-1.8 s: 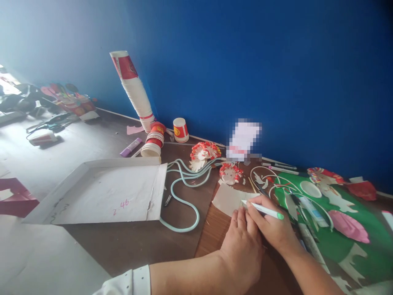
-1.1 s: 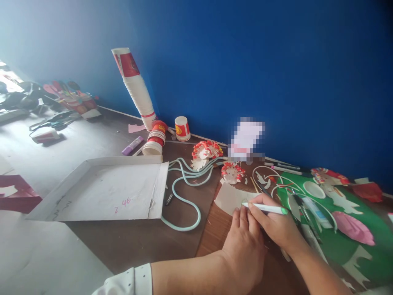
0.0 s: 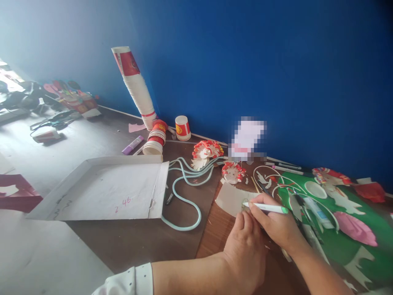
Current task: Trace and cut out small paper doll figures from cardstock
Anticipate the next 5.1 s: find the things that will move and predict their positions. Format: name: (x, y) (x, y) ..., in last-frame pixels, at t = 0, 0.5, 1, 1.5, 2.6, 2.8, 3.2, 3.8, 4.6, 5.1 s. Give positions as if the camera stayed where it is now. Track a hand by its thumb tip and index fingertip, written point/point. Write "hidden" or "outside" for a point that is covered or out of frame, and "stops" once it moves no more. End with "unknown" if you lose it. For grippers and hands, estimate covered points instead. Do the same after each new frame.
white marker with green end: (266, 207) (265, 208) (266, 209) (266, 209) (266, 210) (266, 210) (279, 216) (270, 217) (270, 215) (278, 209)
right hand: (251, 204)/(253, 208) (251, 204)/(252, 208) (251, 205)/(252, 210) (251, 205)/(253, 211) (250, 206)/(252, 212) (251, 207)/(252, 212) (263, 205)/(257, 197) (260, 207)/(252, 199) (260, 207)/(253, 199) (270, 200)/(266, 191)

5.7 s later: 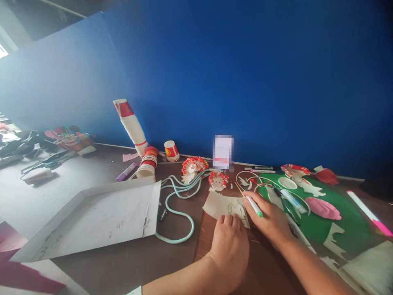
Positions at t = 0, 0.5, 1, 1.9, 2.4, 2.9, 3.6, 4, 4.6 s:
white marker with green end: (254, 205) (255, 206) (254, 205) (253, 204) (253, 205) (255, 207) (265, 200) (279, 196) (267, 167)
curved beige cardstock piece: (225, 206) (226, 205) (226, 208) (226, 209) (226, 210) (227, 210) (232, 198) (236, 188) (230, 160)
paper doll cutout with green outline: (236, 212) (238, 214) (230, 218) (244, 267) stops
left hand: (242, 241)/(238, 230) (238, 229)/(234, 223) (230, 238)/(228, 233) (230, 246)/(226, 225) (230, 244)/(226, 227) (230, 240)/(226, 225) (232, 237)/(232, 221) (231, 216)/(232, 216) (234, 169)/(232, 174)
right hand: (248, 200)/(243, 195) (248, 200)/(241, 194) (247, 200)/(243, 194) (247, 200)/(243, 194) (247, 200)/(243, 193) (247, 199)/(244, 192) (251, 188)/(255, 184) (262, 181)/(267, 176) (253, 157)/(255, 156)

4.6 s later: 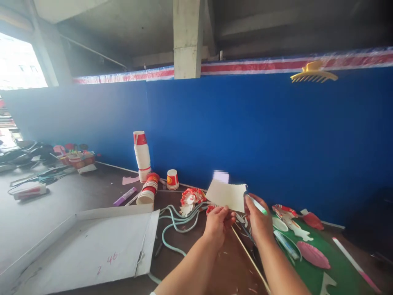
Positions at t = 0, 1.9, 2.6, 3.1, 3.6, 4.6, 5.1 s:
white marker with green end: (259, 206) (247, 219) (248, 221) (248, 222) (249, 221) (251, 221) (254, 222)
curved beige cardstock piece: (227, 195) (224, 203) stops
right hand: (247, 195)/(248, 194) (237, 209)/(240, 207) stops

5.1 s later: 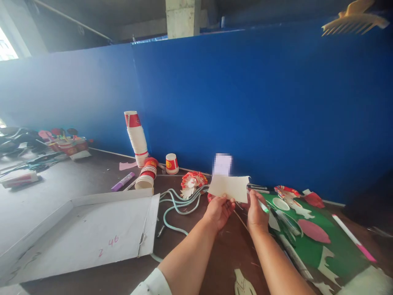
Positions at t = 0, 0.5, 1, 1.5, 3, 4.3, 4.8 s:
white marker with green end: (258, 203) (262, 204) (259, 201) (255, 202) (253, 200) (252, 197) (253, 197)

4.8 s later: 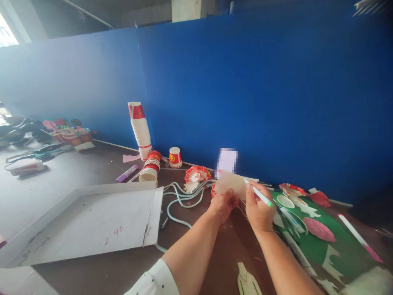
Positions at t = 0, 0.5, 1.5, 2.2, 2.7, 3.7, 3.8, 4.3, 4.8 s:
white marker with green end: (259, 193) (258, 194) (258, 195) (259, 194) (258, 194) (269, 195) (266, 194) (261, 195) (260, 195)
left hand: (235, 188)/(233, 187) (235, 188)/(234, 188) (234, 188)/(233, 188) (235, 189)/(234, 189) (234, 189)/(234, 189) (230, 188)/(229, 188) (230, 188)/(229, 188) (230, 189)/(229, 188) (227, 186)/(228, 189)
right hand: (249, 185)/(248, 182) (248, 186)/(247, 183) (248, 187)/(247, 184) (249, 186)/(248, 183) (248, 187)/(247, 185) (262, 184)/(264, 179) (258, 184)/(261, 180) (251, 187)/(254, 180) (249, 187)/(253, 181)

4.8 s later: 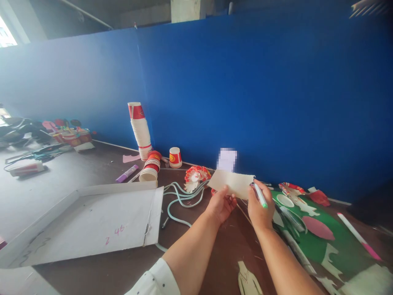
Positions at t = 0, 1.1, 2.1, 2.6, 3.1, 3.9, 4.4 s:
right hand: (249, 186)/(253, 180) (254, 184)/(253, 180) (246, 186)/(246, 182) (245, 186)/(246, 182) (245, 186)/(244, 183) (245, 186)/(245, 183) (249, 185)/(250, 181)

